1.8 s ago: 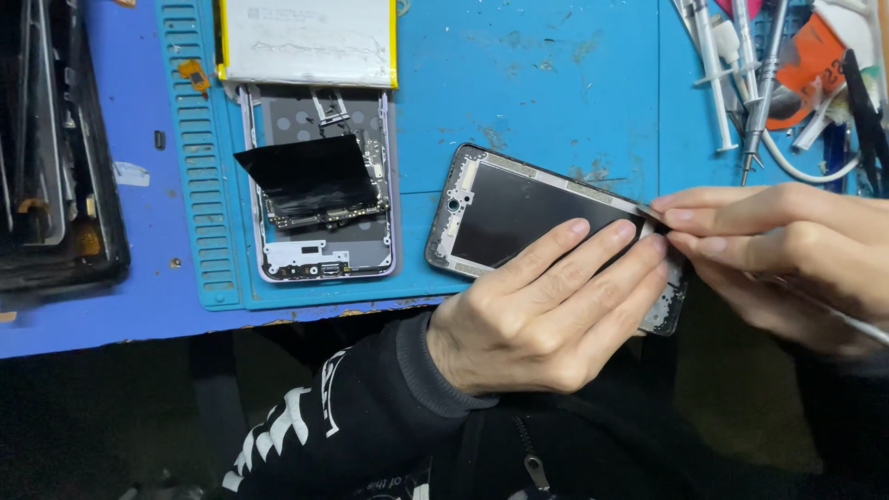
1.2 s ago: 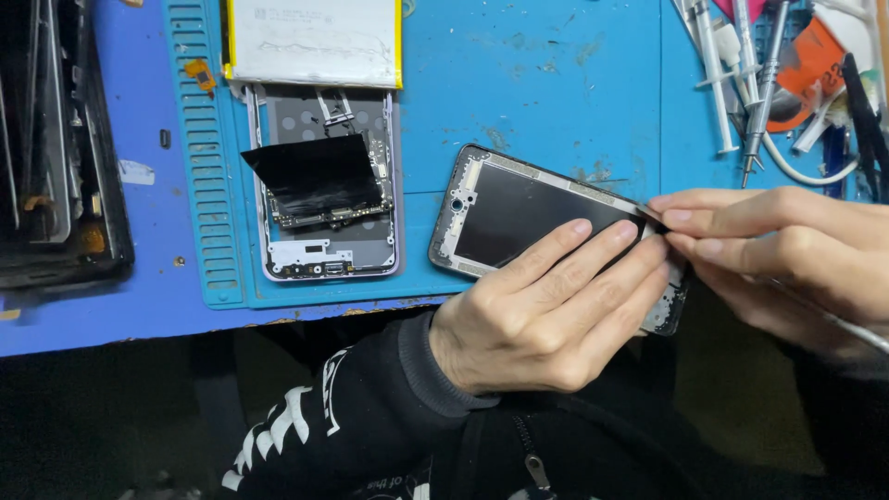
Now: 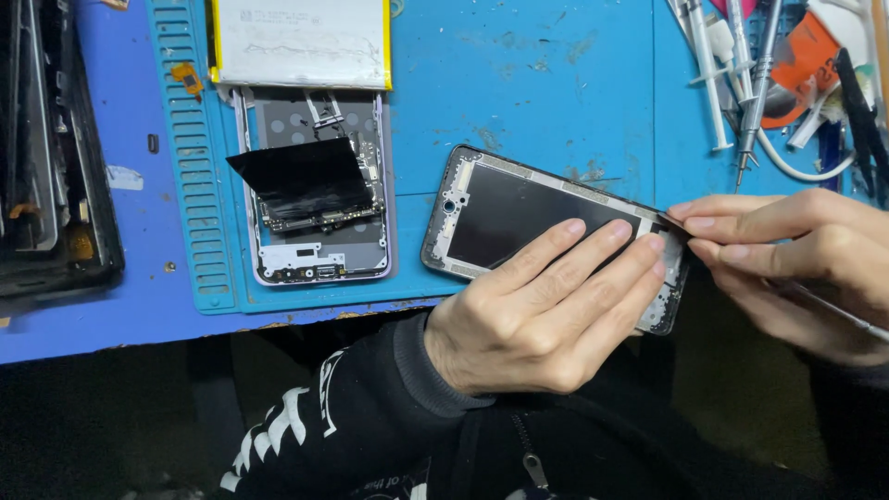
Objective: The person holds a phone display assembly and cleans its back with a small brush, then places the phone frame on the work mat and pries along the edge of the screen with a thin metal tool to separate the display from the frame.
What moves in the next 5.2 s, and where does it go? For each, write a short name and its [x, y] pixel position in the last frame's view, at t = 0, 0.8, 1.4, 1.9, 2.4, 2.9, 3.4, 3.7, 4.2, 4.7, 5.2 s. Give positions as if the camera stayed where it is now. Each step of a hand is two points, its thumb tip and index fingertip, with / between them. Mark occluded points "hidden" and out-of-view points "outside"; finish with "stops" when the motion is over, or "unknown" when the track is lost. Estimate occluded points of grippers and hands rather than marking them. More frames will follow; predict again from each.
thin metal blade tool: [789, 283] [764, 271] [782, 279] [778, 283] [779, 282] [754, 277] [777, 288] [778, 289] [764, 293] [758, 279] [775, 272]
left hand: [610, 297]/[654, 260] [608, 299]/[645, 262] [608, 298]/[650, 260] [609, 300]/[644, 263] [611, 301]/[649, 264] [609, 300]/[644, 264] [609, 298]/[641, 265] [608, 300]/[647, 264] [610, 299]/[640, 265] stops
right hand: [708, 241]/[718, 250] [679, 236]/[702, 232] [701, 242]/[714, 247] [686, 242]/[720, 241] [688, 256]/[696, 249] [676, 243]/[684, 233] [696, 255]/[713, 249] [694, 255]/[711, 251] [682, 259]/[683, 249] [674, 244]/[698, 242] [691, 248]/[706, 243]

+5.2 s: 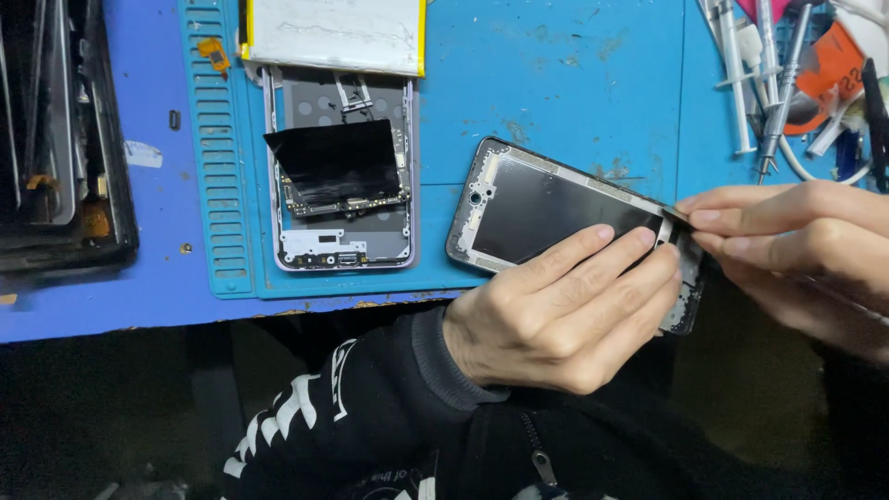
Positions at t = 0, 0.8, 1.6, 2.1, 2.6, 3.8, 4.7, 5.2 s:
phone frame with black inner panel: [578, 236] [576, 239] [575, 235] [573, 234] [593, 233] [613, 241] [618, 240] [613, 250]
thin metal blade tool: [795, 275] [795, 274] [769, 283] [818, 279] hidden [683, 220] [809, 162] outside
left hand: [641, 299]/[664, 269] [640, 301]/[662, 268] [642, 299]/[661, 270] [639, 300]/[661, 269] [657, 303]/[685, 271] [665, 307]/[705, 276] [662, 321]/[707, 286] [642, 302]/[674, 276]
right hand: [709, 249]/[727, 244] [699, 244]/[733, 242] [688, 245]/[699, 237] [735, 235]/[726, 228] unknown

